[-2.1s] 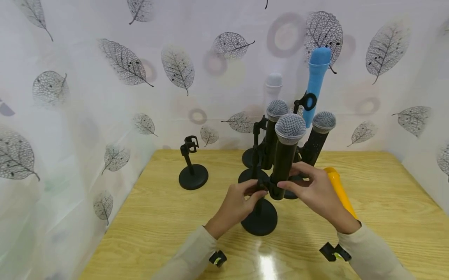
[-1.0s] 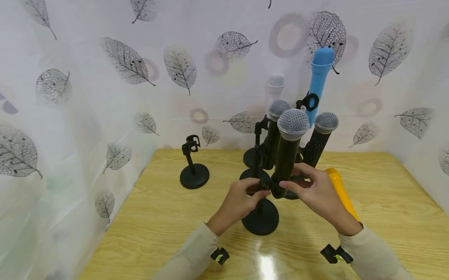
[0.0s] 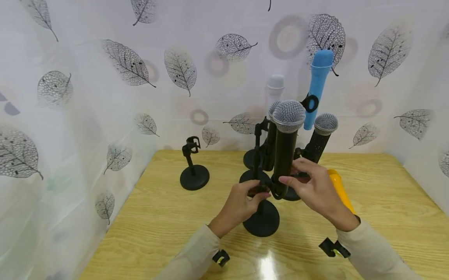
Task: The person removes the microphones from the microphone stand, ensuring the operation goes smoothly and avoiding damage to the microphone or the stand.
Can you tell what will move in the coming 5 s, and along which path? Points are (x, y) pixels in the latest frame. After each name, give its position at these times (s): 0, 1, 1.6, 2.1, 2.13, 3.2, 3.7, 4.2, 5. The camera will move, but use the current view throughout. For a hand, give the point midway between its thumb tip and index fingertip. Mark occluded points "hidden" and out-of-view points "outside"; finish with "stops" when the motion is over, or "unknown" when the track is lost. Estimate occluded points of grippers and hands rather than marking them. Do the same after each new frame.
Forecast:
black microphone with silver head: (285, 147) (289, 141) (291, 137) (303, 122) (303, 123) (316, 167) (327, 187) (338, 208) (357, 211)
black round-base microphone stand: (260, 208) (261, 209) (260, 209) (260, 209) (260, 209) (237, 207) (224, 206) (209, 204) (194, 202)
left hand: (270, 193) (270, 194) (270, 194) (270, 194) (270, 194) (243, 193) (228, 191) (211, 189) (193, 186)
right hand: (280, 175) (283, 170) (283, 164) (293, 156) (293, 157) (320, 186) (335, 207) (350, 224) (369, 226)

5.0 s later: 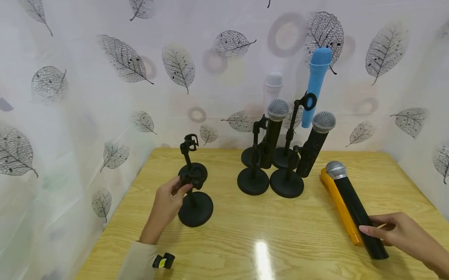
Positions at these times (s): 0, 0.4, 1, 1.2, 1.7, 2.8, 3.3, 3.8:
black round-base microphone stand: (193, 200) (186, 198) (181, 197) stops
left hand: (191, 184) (183, 183) (178, 180) (177, 179) (176, 178) (189, 208) (222, 210) (243, 180)
right hand: (365, 223) (369, 219) (367, 216) (366, 217) (365, 217) (373, 215) (354, 215) (328, 215)

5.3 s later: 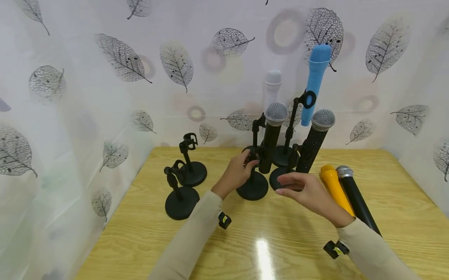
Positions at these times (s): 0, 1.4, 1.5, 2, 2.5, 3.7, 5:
black microphone with silver head: (271, 138) (271, 155) (271, 156) (271, 156) (272, 153) (273, 151) (274, 147)
black round-base microphone stand: (253, 175) (250, 194) (250, 194) (250, 196) stops
left hand: (258, 161) (257, 178) (257, 179) (258, 181) (258, 181) (258, 181) (259, 184)
right hand: (278, 186) (267, 164) (267, 164) (267, 164) (268, 160) (269, 165) (271, 163)

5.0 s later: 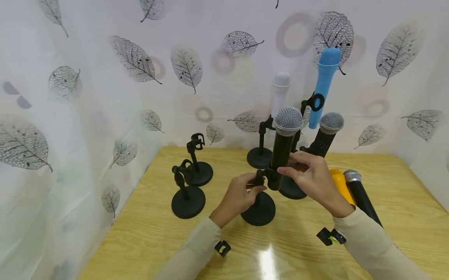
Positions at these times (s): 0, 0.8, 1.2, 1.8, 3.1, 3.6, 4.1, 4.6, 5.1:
black microphone with silver head: (282, 149) (284, 143) (288, 140) (295, 133) (335, 122) (357, 133) (373, 145) (381, 161) (382, 178)
black round-base microphone stand: (258, 198) (258, 198) (258, 198) (258, 198) (253, 192) (246, 182) (242, 174) (238, 170) (235, 166)
left hand: (266, 186) (266, 186) (266, 186) (266, 186) (259, 178) (250, 168) (243, 161) (239, 153) (234, 151)
right hand: (279, 165) (281, 159) (282, 157) (286, 153) (323, 143) (347, 153) (371, 161) (382, 171) (388, 185)

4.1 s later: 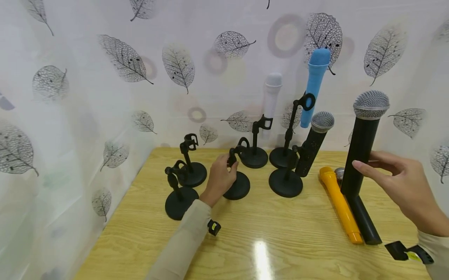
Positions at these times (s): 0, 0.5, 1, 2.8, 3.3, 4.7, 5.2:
black microphone with silver head: (362, 143) (370, 158) (371, 175) (373, 202) stops
black round-base microphone stand: (236, 174) (232, 170) (229, 166) (224, 160) stops
left hand: (237, 161) (233, 153) (228, 151) (221, 144) (227, 174) (254, 135) (257, 136)
right hand: (361, 158) (371, 168) (377, 181) (378, 206) (383, 200) (293, 199) (291, 199)

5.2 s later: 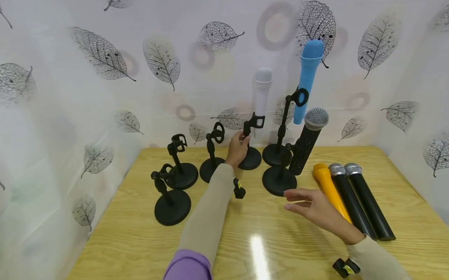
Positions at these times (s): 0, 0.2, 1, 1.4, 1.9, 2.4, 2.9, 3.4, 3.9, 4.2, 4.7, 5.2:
white microphone: (261, 101) (260, 102) (256, 113) (256, 120) (257, 130) (259, 142) (259, 151) (260, 155) (261, 156) (262, 156) (261, 155) (261, 152)
black round-base microphone stand: (248, 146) (248, 147) (243, 162) (242, 171) (241, 181) (240, 193) (240, 202) (240, 205) stops
left hand: (249, 134) (249, 137) (247, 154) (246, 162) (245, 173) (245, 184) (246, 192) (245, 195) (247, 179) stops
right hand: (284, 200) (283, 200) (277, 194) (277, 187) (275, 179) (270, 170) (261, 163) (257, 164) (258, 165) (259, 166) (259, 165) (259, 162)

